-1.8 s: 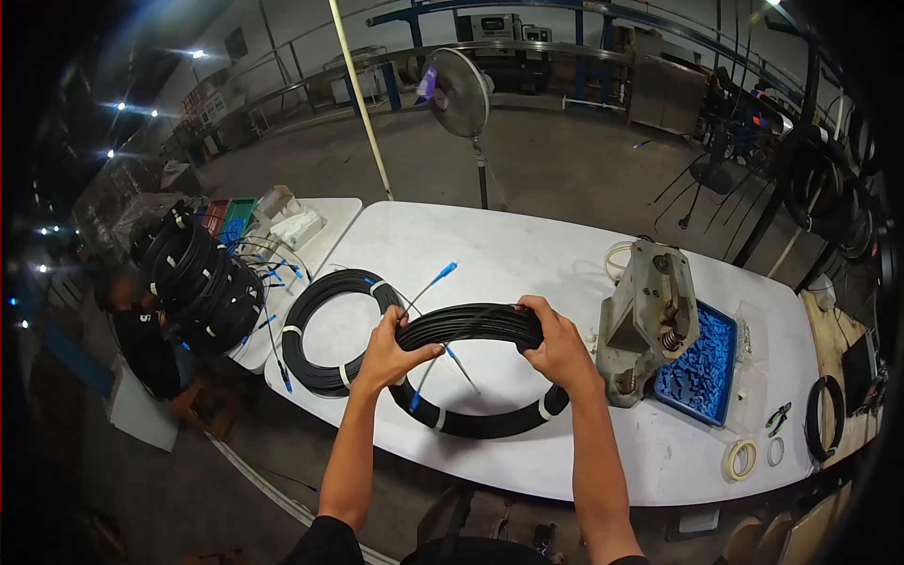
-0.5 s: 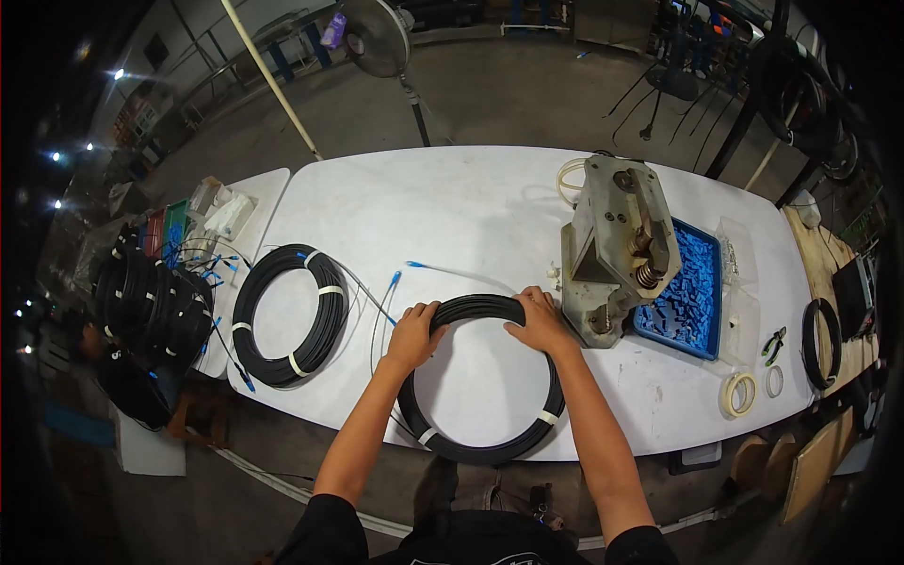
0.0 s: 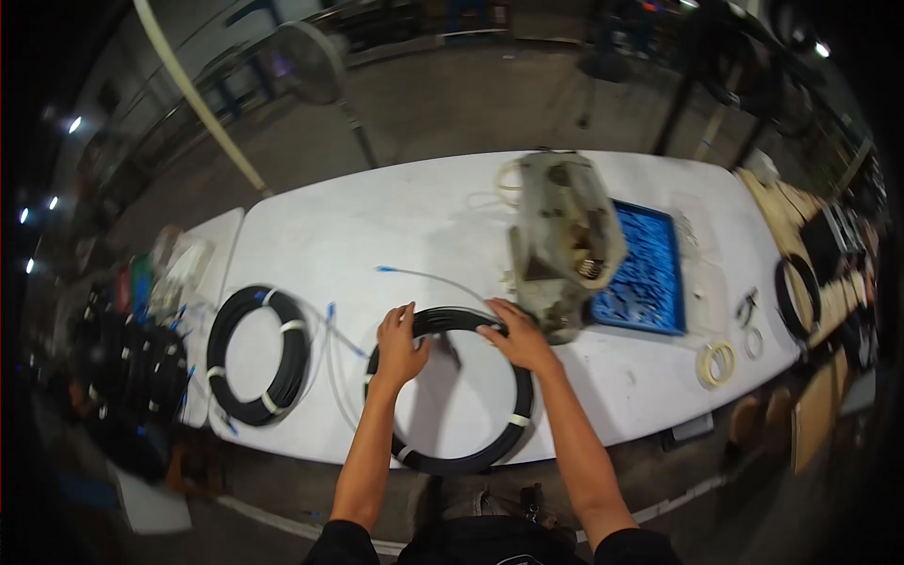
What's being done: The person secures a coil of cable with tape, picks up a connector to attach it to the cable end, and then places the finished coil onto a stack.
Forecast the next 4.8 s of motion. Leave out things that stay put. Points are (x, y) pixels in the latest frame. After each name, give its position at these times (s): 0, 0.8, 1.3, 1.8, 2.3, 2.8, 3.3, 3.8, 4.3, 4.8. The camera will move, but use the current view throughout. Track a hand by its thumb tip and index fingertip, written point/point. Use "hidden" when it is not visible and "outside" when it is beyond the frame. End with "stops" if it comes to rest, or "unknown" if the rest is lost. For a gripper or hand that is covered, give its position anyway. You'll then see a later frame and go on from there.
cream masking tape roll: (716, 363) (730, 359) (731, 359) (723, 363) (700, 366) (518, 342) (472, 361) stops
left hand: (422, 336)/(412, 305) (703, 365)/(709, 349) (712, 351)/(713, 338) (717, 338)/(715, 340) (662, 335)/(660, 334) (440, 366)/(441, 364) (413, 389)/(410, 386) (405, 376)/(404, 367) (434, 346)/(433, 285) (448, 337)/(450, 295)
right hand: (481, 329)/(490, 302) (711, 375)/(728, 367) (718, 375)/(724, 370) (714, 387)/(720, 379) (686, 380)/(692, 377) (509, 375)/(511, 365) (472, 387)/(474, 378) (470, 359)/(467, 352) (478, 337)/(504, 296) (480, 333)/(483, 310)

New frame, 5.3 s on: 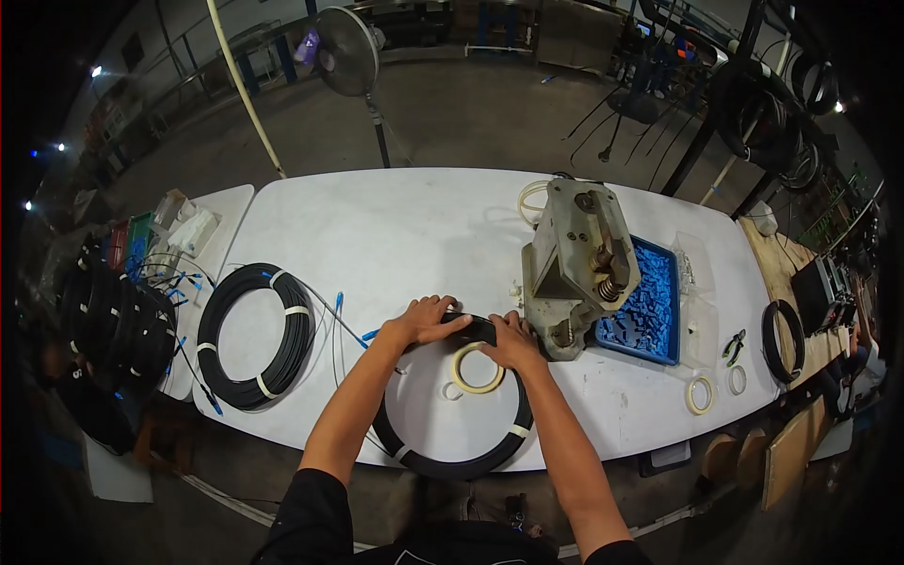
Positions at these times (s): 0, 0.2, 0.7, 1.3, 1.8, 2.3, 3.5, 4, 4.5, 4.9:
black cable coil with blue connectors: (453, 394) (454, 395) (451, 397) (452, 392) (450, 386) (453, 377) (461, 374) (466, 378) (472, 378) (476, 379)
left hand: (468, 323)/(453, 304) (466, 327)/(457, 310) (460, 338)/(453, 313) (452, 334)/(444, 315) (445, 328)/(435, 305) (430, 353)/(429, 308) (468, 341)/(460, 312) (463, 342)/(451, 321) (459, 346)/(450, 328) (462, 352)/(460, 332)
right hand: (481, 347)/(494, 320) (478, 335)/(495, 319) (483, 340)/(497, 327) (486, 334)/(499, 324) (503, 346)/(502, 314) (525, 354)/(517, 310) (518, 332)/(500, 286) (509, 359)/(509, 307) (462, 390)/(447, 376) (450, 388)/(457, 382)

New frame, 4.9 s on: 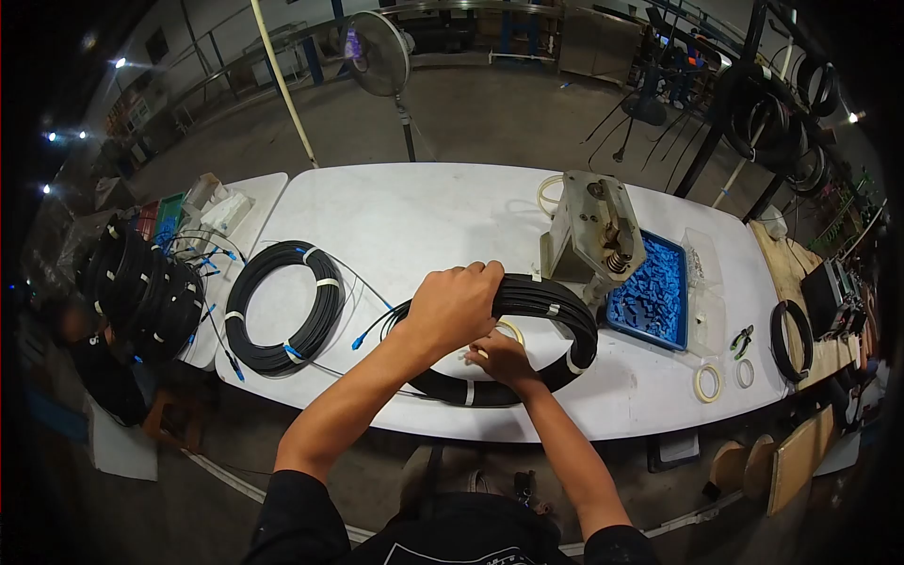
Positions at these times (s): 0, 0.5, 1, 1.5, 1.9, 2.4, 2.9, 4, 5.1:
black cable coil with blue connectors: (494, 339) (500, 340) (504, 343) (509, 343) (512, 344) (511, 344) (519, 348) (508, 353) (507, 339)
cream masking tape roll: (501, 338) (521, 347) (525, 357) (526, 357) (526, 354) (520, 347) (512, 281) (529, 269) (576, 241)
left hand: (484, 303)/(482, 285) (495, 305)/(489, 284) (511, 318)/(496, 288) (526, 322)/(496, 291) (538, 310)/(497, 294) (535, 305)/(498, 295) (543, 318)/(504, 299) (541, 333)/(520, 293) (544, 290)/(502, 290)
right hand: (469, 357)/(476, 351) (546, 333)/(537, 351) (544, 331)/(541, 348) (545, 328)/(538, 344) (531, 337)/(528, 351) (529, 331)/(524, 331) (508, 321)/(522, 303) (562, 258)/(563, 256) (590, 205)/(591, 194)

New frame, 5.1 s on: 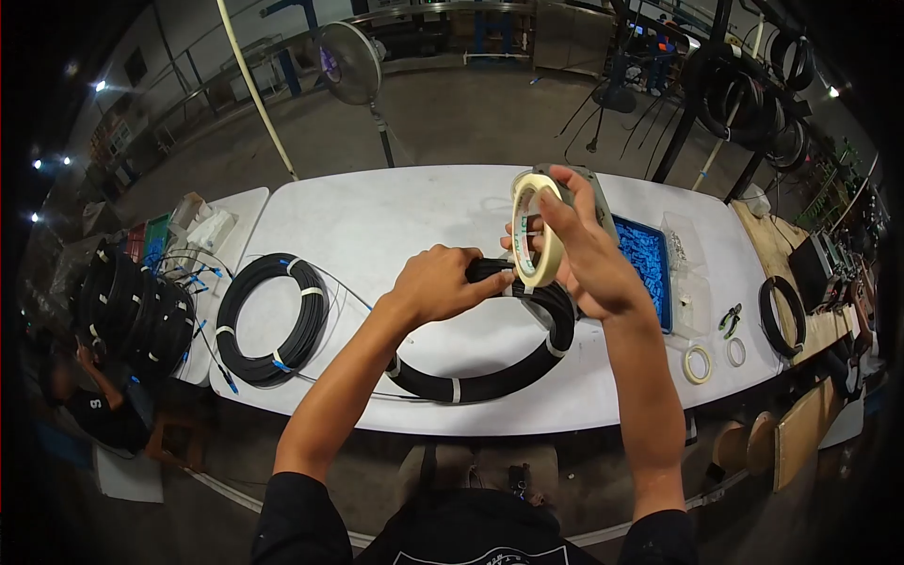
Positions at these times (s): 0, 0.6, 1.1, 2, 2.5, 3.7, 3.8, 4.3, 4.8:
cream masking tape roll: (535, 230) (564, 305) (539, 310) (515, 332) (495, 350) (500, 320) (495, 317) (460, 341) (484, 326)
left hand: (509, 281)/(471, 284) (512, 276)/(480, 283) (500, 265)/(480, 272) (506, 258)/(468, 267) (508, 259)/(471, 268) (494, 290)/(463, 262) (496, 290)/(466, 262) (511, 308)/(489, 273) (485, 295)/(471, 266)
right hand: (538, 193)/(548, 183) (609, 311)/(597, 244) (551, 323)/(581, 256) (524, 338)/(511, 363) (514, 314)/(494, 301) (496, 295)/(484, 309) (499, 288)/(485, 304) (458, 308)/(459, 315) (462, 346)/(449, 320)

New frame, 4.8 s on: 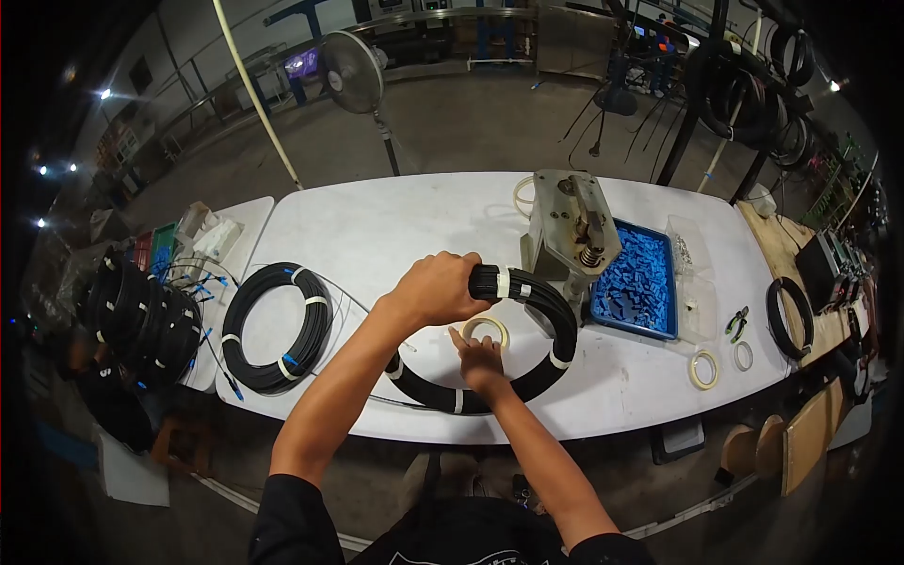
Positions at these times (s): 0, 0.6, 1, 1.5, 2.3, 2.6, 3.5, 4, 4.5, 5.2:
black cable coil with blue connectors: (480, 339) (485, 344) (487, 344) (481, 347) (472, 349) (488, 344) (485, 332) (470, 339) (450, 349) (467, 357)
left hand: (482, 305)/(469, 275) (491, 311)/(480, 282) (492, 314)/(480, 288) (502, 317)/(498, 268) (459, 336)/(439, 286) (425, 340)/(409, 305) (414, 325)/(410, 319) (439, 319)/(438, 279) (415, 322)/(424, 292) (440, 336)/(442, 315)
right hand: (464, 354)/(452, 328) (467, 370)/(449, 331) (466, 377)/(461, 341) (525, 309)/(519, 268) (531, 311)/(513, 276) (567, 316)/(562, 273) (550, 347)/(564, 328) (540, 312)/(546, 289) (507, 336)/(570, 244) (574, 297)/(555, 299)

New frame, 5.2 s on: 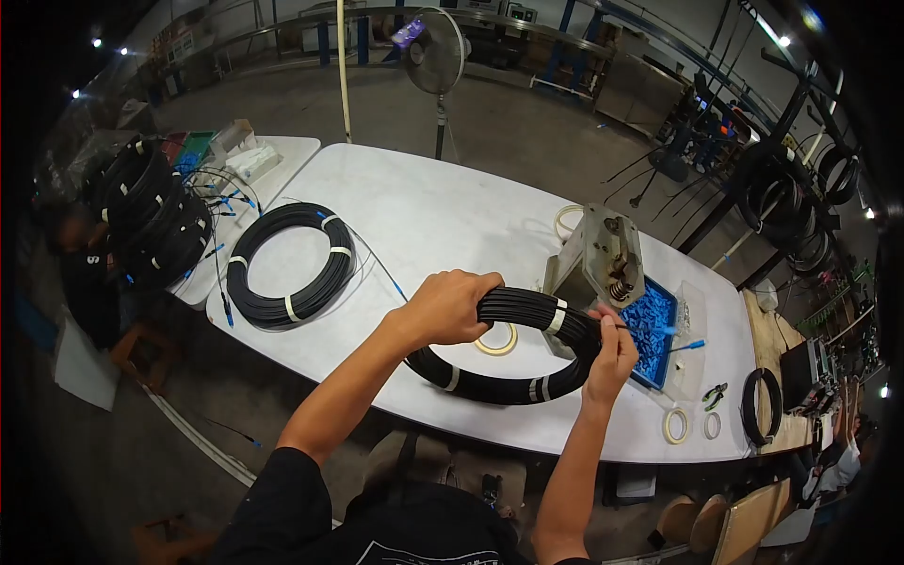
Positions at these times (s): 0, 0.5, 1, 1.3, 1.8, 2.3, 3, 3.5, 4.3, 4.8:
black cable coil with blue connectors: (501, 345) (504, 343) (505, 341) (511, 343) (505, 341) (508, 345) (501, 341) (514, 340) (520, 332) (522, 337)
cream masking tape roll: (494, 336) (494, 336) (494, 336) (494, 336) (494, 336) (494, 336) (494, 336) (500, 336) (521, 360) (509, 344)
left hand: (484, 318)/(491, 299) (487, 312)/(495, 294) (494, 310)/(503, 285) (486, 311)/(487, 294) (497, 308)/(495, 292) (503, 318)/(505, 297) (489, 311)/(487, 295) (490, 308)/(495, 287) (520, 319)/(524, 266) (514, 322)/(532, 269)
right hand: (609, 319)/(590, 316) (555, 302)/(557, 272) (556, 312)/(557, 288) (569, 322)/(570, 296) (533, 318)/(567, 261) (551, 320)/(555, 292) (558, 327)/(569, 290) (472, 321)/(483, 304) (534, 325)/(537, 320) (531, 313)/(529, 308)

